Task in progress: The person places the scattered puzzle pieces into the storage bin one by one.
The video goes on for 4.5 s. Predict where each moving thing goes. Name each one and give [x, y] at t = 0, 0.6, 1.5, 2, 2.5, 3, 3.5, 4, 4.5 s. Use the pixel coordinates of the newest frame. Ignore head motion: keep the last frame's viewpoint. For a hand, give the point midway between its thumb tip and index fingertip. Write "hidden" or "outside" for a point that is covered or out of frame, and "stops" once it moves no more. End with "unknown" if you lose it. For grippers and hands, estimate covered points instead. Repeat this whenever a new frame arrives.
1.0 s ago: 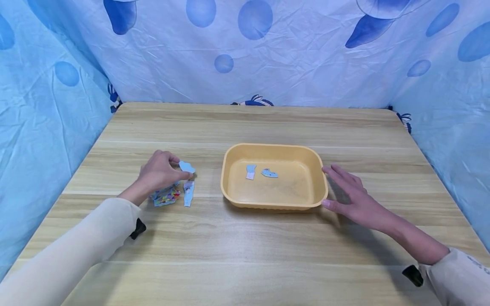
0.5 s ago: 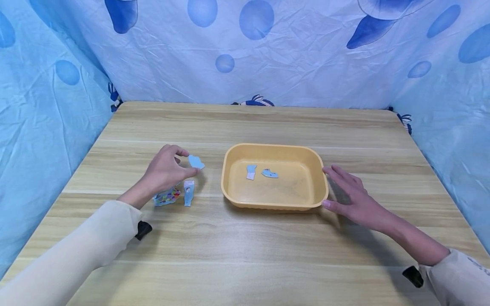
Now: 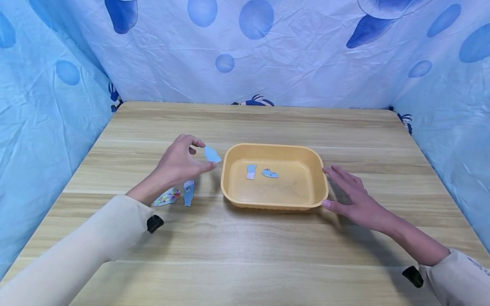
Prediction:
plain light blue tapered puzzle piece: [212, 155] [236, 148] [260, 145] [273, 149] [282, 150] [287, 148] [292, 153] [297, 160] [299, 164]
left hand: [205, 156] [228, 150] [254, 146] [267, 150] [276, 151] [281, 150] [284, 156] [292, 160] [293, 166]

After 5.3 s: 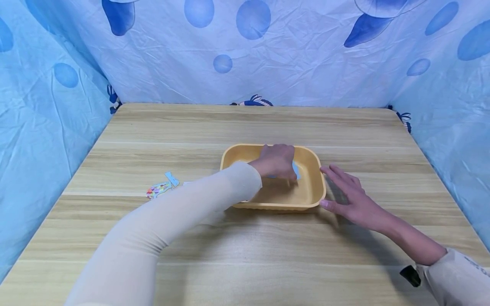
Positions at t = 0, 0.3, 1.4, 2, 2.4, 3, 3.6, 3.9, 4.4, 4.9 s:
plain light blue tapered puzzle piece: [296, 171] [288, 181] [286, 176] stops
left hand: [289, 173] [289, 173] [291, 165] [274, 165] [257, 158] [224, 147] [205, 146] [185, 145] [168, 153] [162, 168]

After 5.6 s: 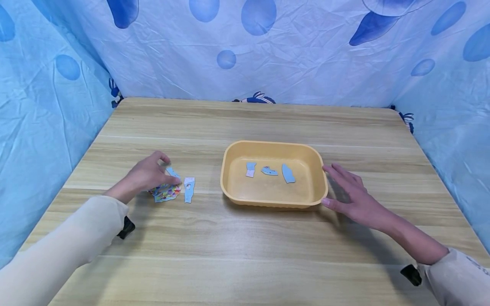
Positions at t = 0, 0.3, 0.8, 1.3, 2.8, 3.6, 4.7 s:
narrow light blue puzzle piece: [173, 173] [173, 173] [172, 173] [173, 173] [178, 164] [197, 157] [220, 154]
left hand: [169, 172] [169, 174] [167, 176] [167, 176] [173, 166] [191, 158] [216, 157]

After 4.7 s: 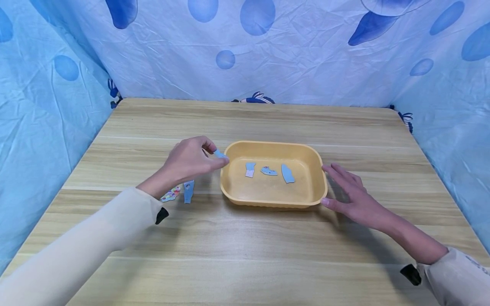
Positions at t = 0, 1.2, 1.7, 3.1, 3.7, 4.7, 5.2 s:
narrow light blue puzzle piece: [220, 155] [244, 173] [243, 181] [241, 189] stops
left hand: [215, 157] [240, 176] [238, 184] [221, 160] [208, 159] [171, 165] [154, 174]

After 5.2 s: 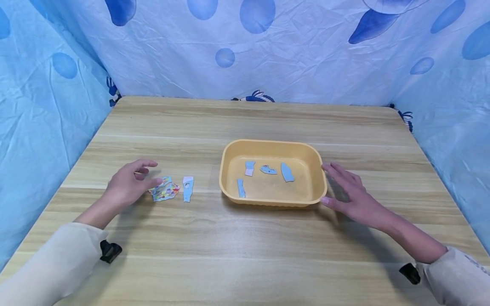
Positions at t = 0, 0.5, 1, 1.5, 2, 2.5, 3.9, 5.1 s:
multicolored patterned puzzle piece: [162, 184] [162, 184] [159, 183] [158, 183] [155, 181] [162, 176] [208, 171] [250, 172]
left hand: [153, 172] [149, 185] [150, 187] [150, 188] [148, 187] [154, 180] [201, 175] [243, 178]

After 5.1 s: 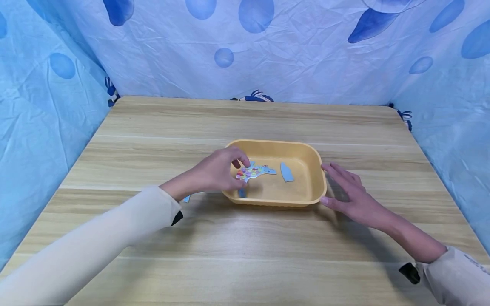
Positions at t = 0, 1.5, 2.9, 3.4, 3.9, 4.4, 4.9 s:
multicolored patterned puzzle piece: [250, 173] [266, 185] [264, 191] stops
left hand: [242, 178] [258, 188] [258, 177] [245, 171] [209, 155] [184, 161] [179, 170]

